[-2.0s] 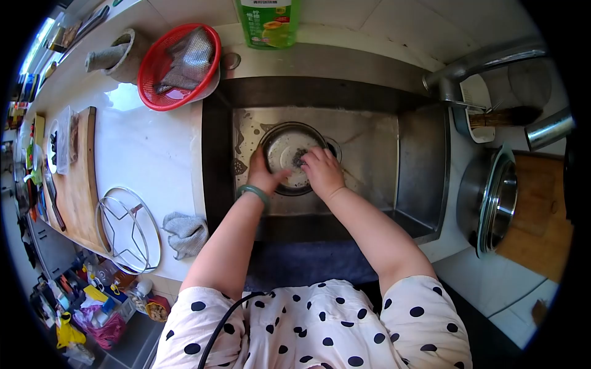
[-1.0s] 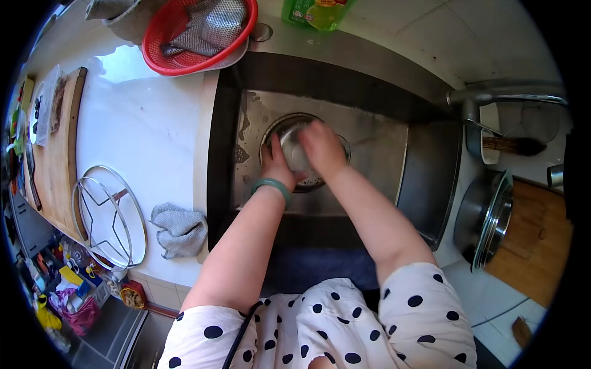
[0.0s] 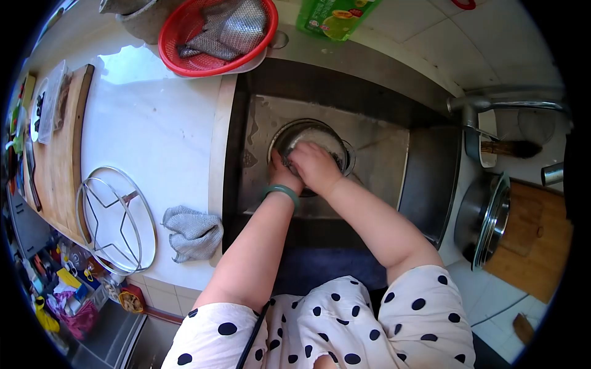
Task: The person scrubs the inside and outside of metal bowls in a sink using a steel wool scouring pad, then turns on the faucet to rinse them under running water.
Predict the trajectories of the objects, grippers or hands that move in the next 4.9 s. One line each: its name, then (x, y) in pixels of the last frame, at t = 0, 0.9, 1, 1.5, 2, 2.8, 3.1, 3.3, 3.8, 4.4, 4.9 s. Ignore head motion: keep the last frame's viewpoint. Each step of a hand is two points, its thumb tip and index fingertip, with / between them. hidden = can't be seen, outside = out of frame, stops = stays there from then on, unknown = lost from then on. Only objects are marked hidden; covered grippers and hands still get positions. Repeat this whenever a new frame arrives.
steel wool scouring pad: (294, 166) (332, 157) (331, 174) (334, 143) (338, 169) (328, 156) (326, 149) (319, 147) (314, 146) (308, 141) hidden
left hand: (312, 178)/(271, 149) (311, 177)/(270, 151) (311, 176)/(271, 150) (310, 174)/(270, 149) (299, 163)/(271, 145) (310, 181)/(294, 131) (311, 180)/(295, 131) (309, 180)/(294, 131) (310, 180)/(290, 131) (310, 179)/(292, 131) (310, 177)/(278, 134)
right hand: (295, 163)/(294, 162) (337, 165)/(334, 161) (339, 174)/(336, 170) (340, 149)/(342, 140) (340, 146)/(343, 140) (331, 162)/(329, 157) (329, 153)/(328, 151) (327, 152)/(326, 152) (320, 148)/(320, 149) (316, 141)/(314, 140) (319, 135)/(319, 133)

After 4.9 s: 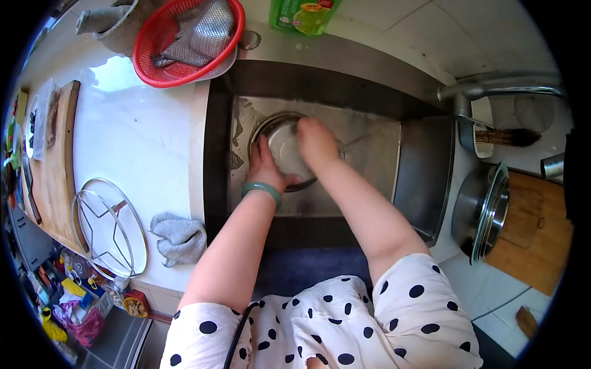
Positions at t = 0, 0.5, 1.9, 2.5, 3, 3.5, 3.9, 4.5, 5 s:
steel wool scouring pad: hidden hidden (332, 156) (323, 162) (319, 163) (316, 163) (315, 163) (308, 146) (314, 153)
left hand: (295, 176)/(260, 135) (297, 179)/(247, 154) (291, 182)/(258, 142) (291, 182)/(255, 144) (291, 181)/(254, 147) stops
right hand: (301, 133)/(301, 131) (291, 122)/(292, 121) (300, 170)/(299, 167) (286, 157)/(287, 156) (296, 129)/(296, 130) (317, 161)/(317, 160) (321, 165)/(321, 166) (315, 151)/(313, 151) (315, 155)/(317, 153)

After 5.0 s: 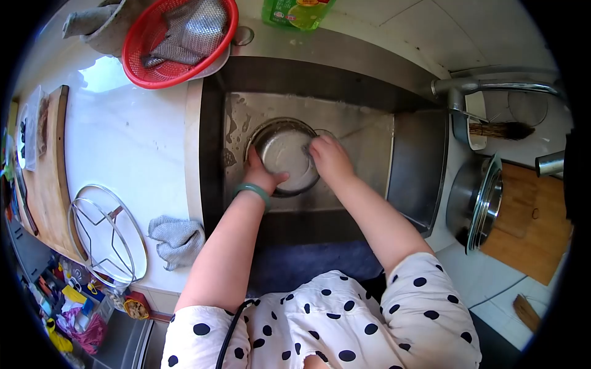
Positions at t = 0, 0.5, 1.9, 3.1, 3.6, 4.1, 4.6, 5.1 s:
stainless steel bowl: (284, 157) (284, 155) (281, 145) (285, 151) stops
steel wool scouring pad: (308, 149) (318, 151) (315, 154) (304, 140) (308, 161) (318, 171) (328, 181) hidden
left hand: (286, 177)/(250, 145) (285, 177)/(248, 145) (279, 179)/(245, 138) (286, 182)/(279, 133) stops
right hand: (310, 150)/(312, 149) (275, 150)/(272, 149) (271, 168)/(270, 166) (310, 142)/(310, 139) (311, 161)/(313, 159) (308, 138)/(309, 136) (316, 153)/(316, 152) (295, 121)/(296, 120)

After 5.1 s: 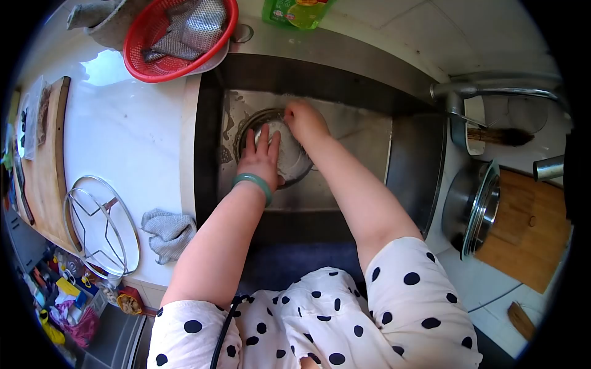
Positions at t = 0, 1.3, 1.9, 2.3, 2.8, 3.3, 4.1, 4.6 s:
stainless steel bowl: (279, 149) (276, 146) (278, 146) (273, 138) (275, 133) (272, 137) stops
steel wool scouring pad: hidden (304, 154) (283, 177) (284, 123) (262, 155) (282, 128) (289, 126) hidden
left hand: (280, 181)/(275, 132) (278, 180)/(270, 128) (267, 167)/(251, 128) (267, 160)/(241, 129) (266, 164)/(238, 133) (268, 163)/(239, 133) (272, 158)/(246, 143) (269, 157)/(241, 145)
right hand: (291, 120)/(292, 119) (304, 159)/(306, 157) (291, 185)/(290, 185) (288, 129)/(287, 128) (274, 149)/(273, 147) (288, 132)/(286, 130) (243, 136)/(242, 135) (261, 124)/(259, 123)

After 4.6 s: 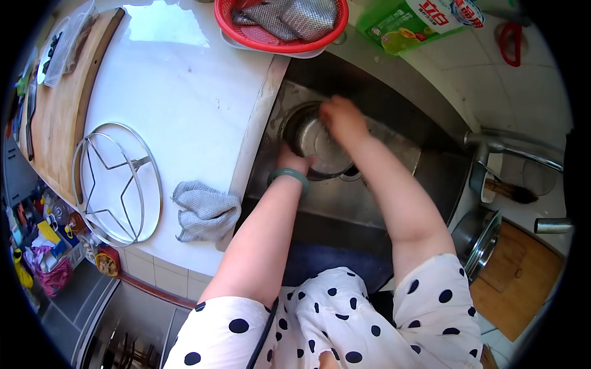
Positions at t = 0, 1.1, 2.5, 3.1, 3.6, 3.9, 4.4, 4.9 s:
steel wool scouring pad: hidden (332, 167) (457, 200) (462, 202) (457, 204) (444, 204) (465, 185) (432, 211)
chrome faucet: (517, 150) (517, 150) (539, 167) (532, 156) (533, 159) (540, 157) stops
left hand: (312, 158)/(286, 138) (301, 146)/(291, 142) (469, 190)/(466, 176) (472, 190)/(469, 180) (468, 189)/(464, 179) (464, 177)/(457, 163) (464, 195)/(462, 174) (441, 192)/(444, 166)
right hand: (318, 125)/(317, 123) (335, 179)/(334, 176) (491, 172)/(495, 168) (494, 176)/(493, 171) (494, 182)/(499, 175) (469, 194)/(464, 175) (477, 185)/(470, 168) (454, 189)/(448, 174)

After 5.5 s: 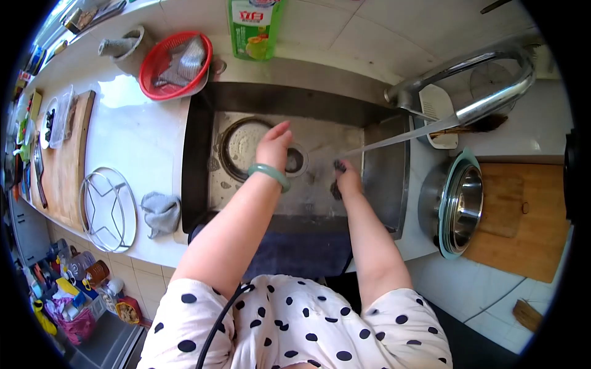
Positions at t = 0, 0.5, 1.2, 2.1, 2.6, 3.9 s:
stainless steel bowl: (248, 148) (248, 148) (248, 148) (248, 148) (253, 149) (310, 173)
steel wool scouring pad: (338, 178) (350, 138) (366, 123) (327, 157) (283, 123) (319, 141)
left hand: (288, 131)/(287, 123) (355, 154)/(341, 137) (370, 143)/(367, 126) (249, 131)/(249, 129) (218, 164)/(221, 164) (300, 144)/(300, 153)
right hand: (337, 172)/(337, 161) (356, 138)/(359, 127) (377, 125)/(370, 114) (330, 164)/(333, 157) (281, 127)/(290, 119) (320, 151)/(325, 148)

